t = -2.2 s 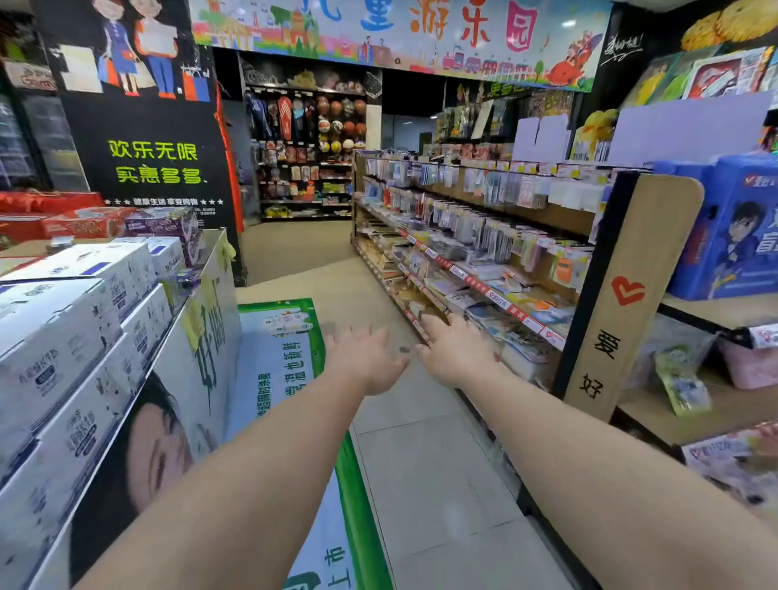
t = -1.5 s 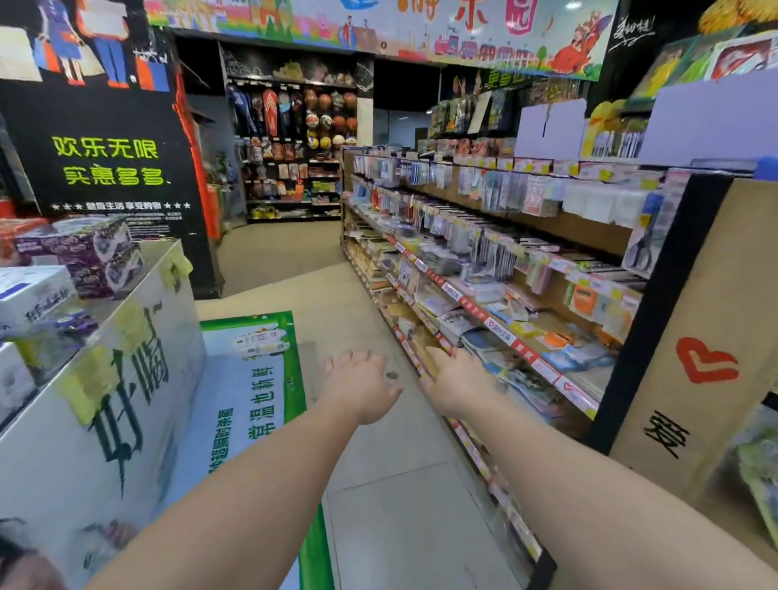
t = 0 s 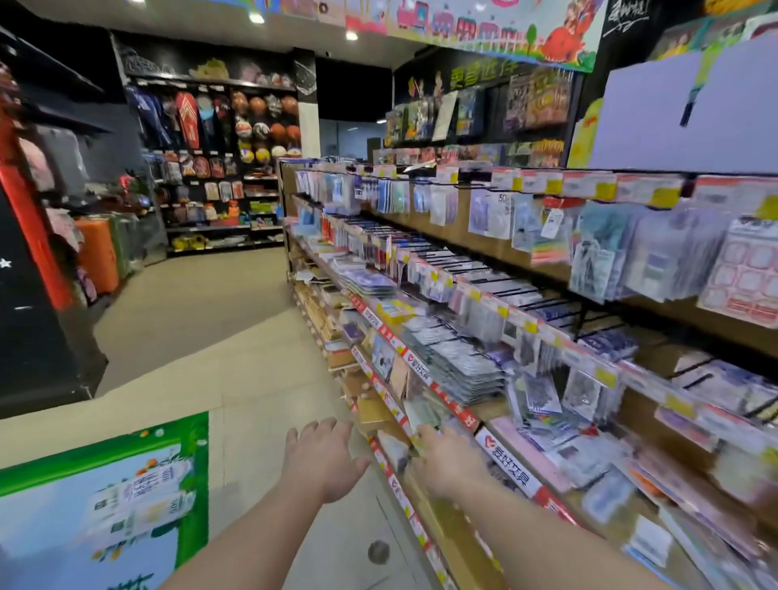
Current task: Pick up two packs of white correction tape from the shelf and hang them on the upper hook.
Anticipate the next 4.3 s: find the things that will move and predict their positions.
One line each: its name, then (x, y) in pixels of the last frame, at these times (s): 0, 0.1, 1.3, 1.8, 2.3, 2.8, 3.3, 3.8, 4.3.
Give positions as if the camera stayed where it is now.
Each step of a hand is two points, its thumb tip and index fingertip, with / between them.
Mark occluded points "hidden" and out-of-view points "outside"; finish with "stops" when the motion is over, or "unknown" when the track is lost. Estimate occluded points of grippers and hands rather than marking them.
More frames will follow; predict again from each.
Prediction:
white correction tape pack: (469, 364) (469, 364) (469, 364) (476, 363) (464, 352) (399, 317) (335, 261) (309, 231) (322, 218)
white correction tape pack: (451, 349) (451, 349) (451, 349) (452, 346) (440, 334) (371, 302) (312, 257) (287, 228) (307, 219)
left hand: (371, 448)/(351, 416) (368, 421)/(353, 391) (444, 328)/(437, 331) (451, 342)/(446, 342) (434, 333)/(437, 333) (368, 303)/(373, 303) (313, 262)/(315, 261) (288, 232)/(290, 233) (308, 222)/(310, 224)
right hand: (415, 456)/(419, 428) (417, 433)/(419, 410) (478, 350)/(498, 360) (467, 364)/(482, 382) (460, 360)/(474, 370) (398, 323)/(414, 329) (337, 270)/(343, 274) (309, 234)/(321, 239) (325, 221)/(330, 222)

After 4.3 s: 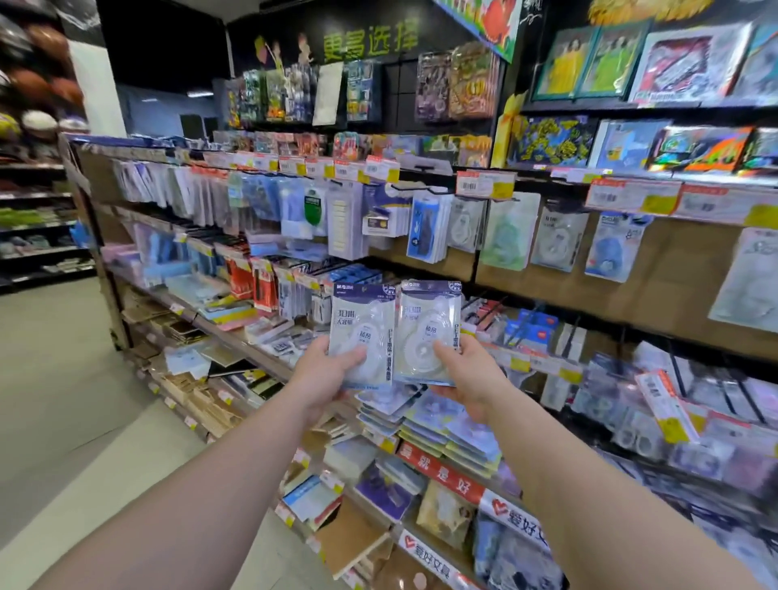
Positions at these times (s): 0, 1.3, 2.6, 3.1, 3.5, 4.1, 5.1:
white correction tape pack: (428, 332) (422, 224) (457, 220) (432, 206) (432, 206) hidden hidden
white correction tape pack: (362, 335) (379, 242) (379, 254) (394, 251) (410, 245) (425, 223) (451, 220)
left hand: (366, 343)/(353, 340) (377, 250)/(378, 246) (376, 264)/(374, 260) (393, 261)/(390, 258) (406, 255)/(406, 252) (403, 288)/(399, 269) (403, 277)/(400, 265)
right hand: (433, 338)/(433, 333) (424, 236)/(444, 233) (459, 242)/(478, 245) (420, 242)/(421, 250) (408, 255)/(414, 255) (424, 236)/(439, 232) (450, 231)/(467, 232)

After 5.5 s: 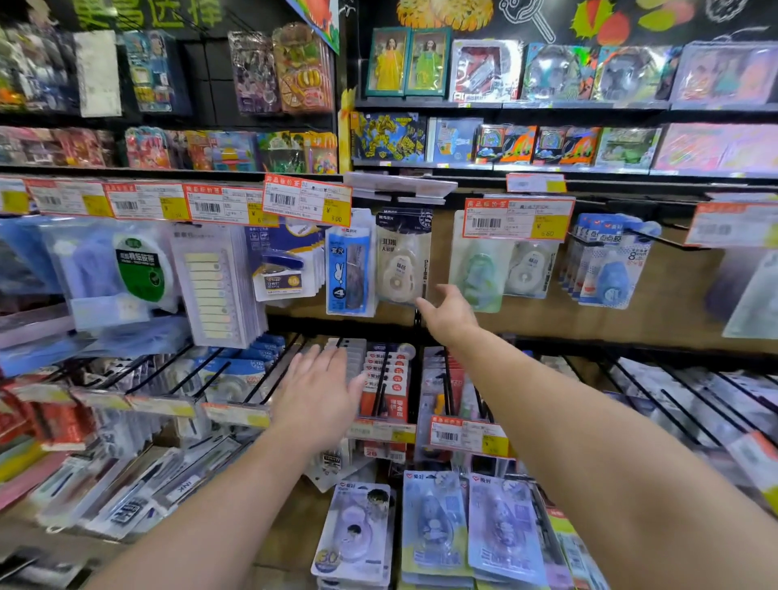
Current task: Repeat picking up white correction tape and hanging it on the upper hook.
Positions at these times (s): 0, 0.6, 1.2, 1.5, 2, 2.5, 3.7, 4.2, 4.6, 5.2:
white correction tape pack: hidden hidden hidden hidden outside outside outside outside (506, 521) (436, 345)
white correction tape pack: hidden hidden hidden hidden outside outside outside outside outside (385, 378)
left hand: (362, 367)/(343, 341) (564, 399)/(531, 365) outside outside outside outside outside outside outside (396, 392)/(335, 379)
right hand: (419, 296)/(440, 283) (580, 402)/(596, 366) outside outside outside outside outside outside (552, 585)/(525, 535) (465, 381)/(455, 359)

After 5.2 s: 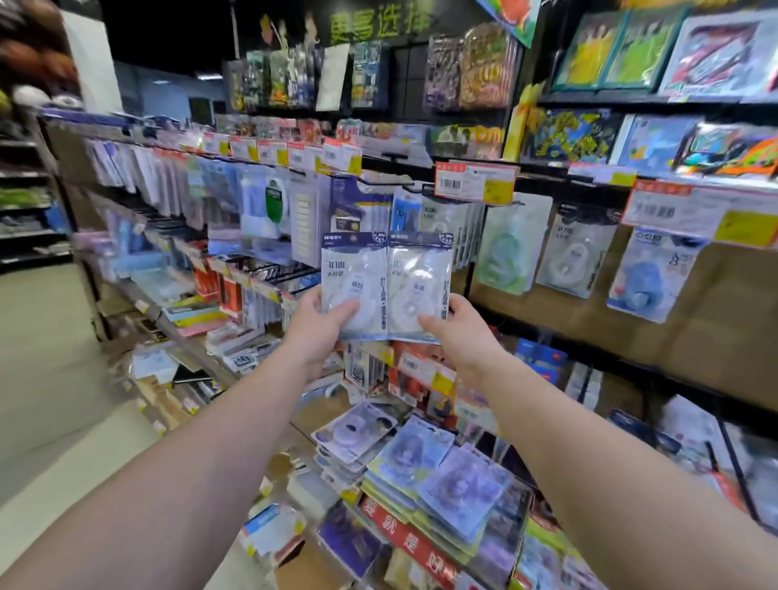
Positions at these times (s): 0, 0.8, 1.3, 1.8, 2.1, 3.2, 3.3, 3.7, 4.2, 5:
white correction tape pack: (419, 287) (403, 230) (421, 233) (442, 229) (446, 227) hidden hidden hidden hidden hidden
white correction tape pack: (355, 286) (341, 235) (346, 247) (345, 254) (346, 256) (401, 231) (404, 231) (419, 234) (435, 227) (431, 232)
left hand: (356, 296)/(330, 281) (337, 251)/(332, 249) (342, 262)/(340, 258) (339, 267)/(341, 264) (341, 269)/(339, 264) (370, 301)/(365, 289) (372, 304)/(367, 288) (375, 304)/(369, 289) (378, 298)/(374, 280) (547, 406)/(527, 373)
right hand: (421, 314)/(424, 299) (391, 245)/(424, 239) (400, 247)/(430, 258) (432, 249)/(454, 260) (436, 248)/(465, 270) (387, 247)/(426, 244) (394, 248)/(423, 245) (414, 251)/(436, 248) (430, 247)/(456, 250) (596, 431)/(653, 418)

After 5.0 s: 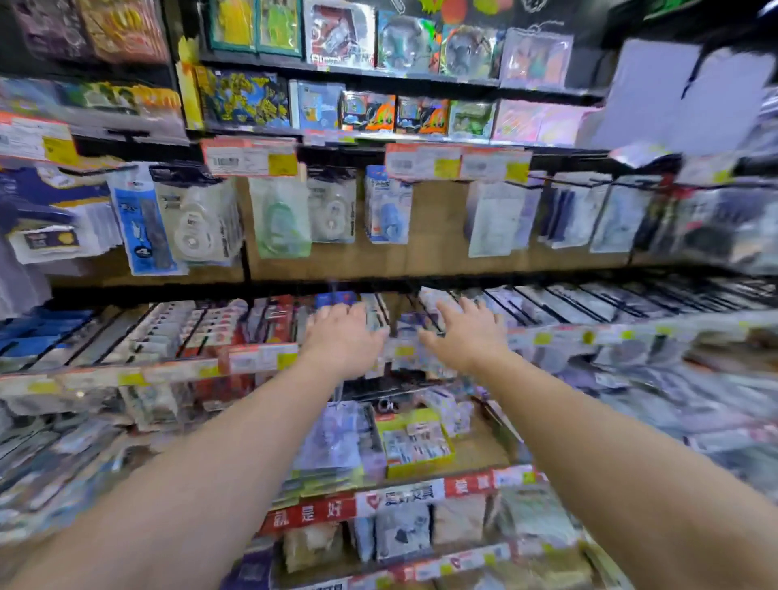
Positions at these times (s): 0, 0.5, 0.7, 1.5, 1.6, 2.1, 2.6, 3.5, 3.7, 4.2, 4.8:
white correction tape pack: hidden hidden (652, 408) (652, 408) (652, 408) (652, 408) (654, 403) (518, 461) (440, 495) (278, 509) (231, 308)
white correction tape pack: hidden hidden (614, 413) (614, 413) (614, 413) (614, 413) (613, 410) (484, 490) (395, 567) outside (136, 342)
left hand: (385, 329)/(356, 315) (680, 411)/(624, 389) (700, 426)/(646, 398) (655, 407)/(618, 392) (652, 404)/(617, 390) (634, 407)/(592, 403) (632, 412)/(607, 424) (505, 519)/(502, 522) outside outside (156, 367)/(137, 363)
right hand: (418, 328)/(437, 304) (716, 426)/(727, 396) (756, 443)/(770, 414) (685, 412)/(694, 397) (679, 407)/(685, 394) (662, 408)/(664, 399) (660, 409)/(670, 416) (539, 489)/(520, 471) (463, 527)/(446, 505) (308, 542)/(292, 519) (245, 334)/(240, 321)

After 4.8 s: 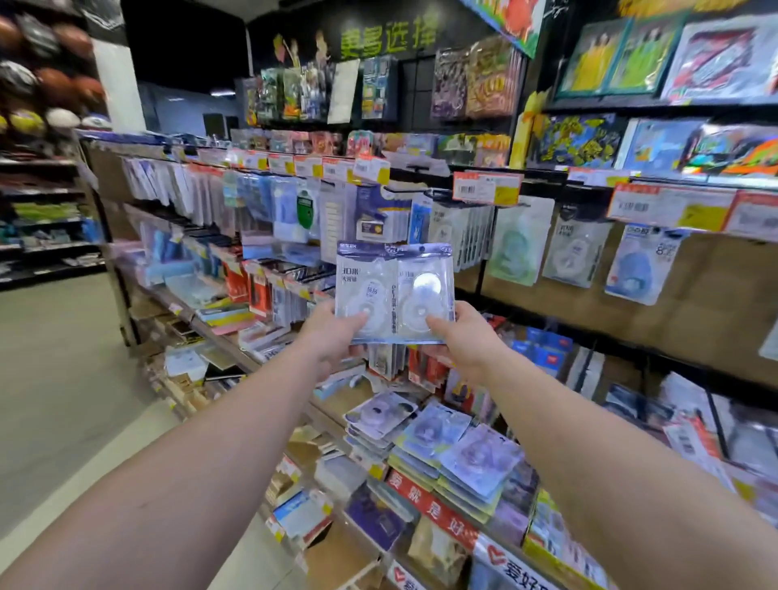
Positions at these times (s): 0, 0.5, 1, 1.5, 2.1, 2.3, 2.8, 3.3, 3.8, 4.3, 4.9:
white correction tape pack: (424, 293) (421, 249) (388, 225) (376, 216) (374, 218) (368, 217) (384, 217) (399, 213) (380, 200) (380, 200) hidden
white correction tape pack: (366, 292) (375, 257) (354, 244) (366, 247) (367, 253) (368, 253) (365, 254) (369, 258) (380, 258) (408, 254) (420, 229)
left hand: (368, 311)/(362, 305) (373, 273)/(366, 271) (352, 257)/(351, 257) (363, 258)/(363, 257) (363, 264)/(362, 261) (365, 263)/(363, 260) (362, 266)/(363, 264) (364, 269)/(366, 269) (374, 270)/(374, 268) (394, 265)/(398, 265) (393, 289)/(385, 280)
right hand: (424, 315)/(428, 306) (434, 276)/(442, 271) (412, 251)/(435, 247) (402, 245)/(440, 247) (412, 253)/(440, 251) (406, 246)/(441, 249) (432, 259)/(451, 260) (445, 253)/(469, 259) (439, 269)/(445, 280) (404, 267)/(418, 268) (415, 248)/(426, 251)

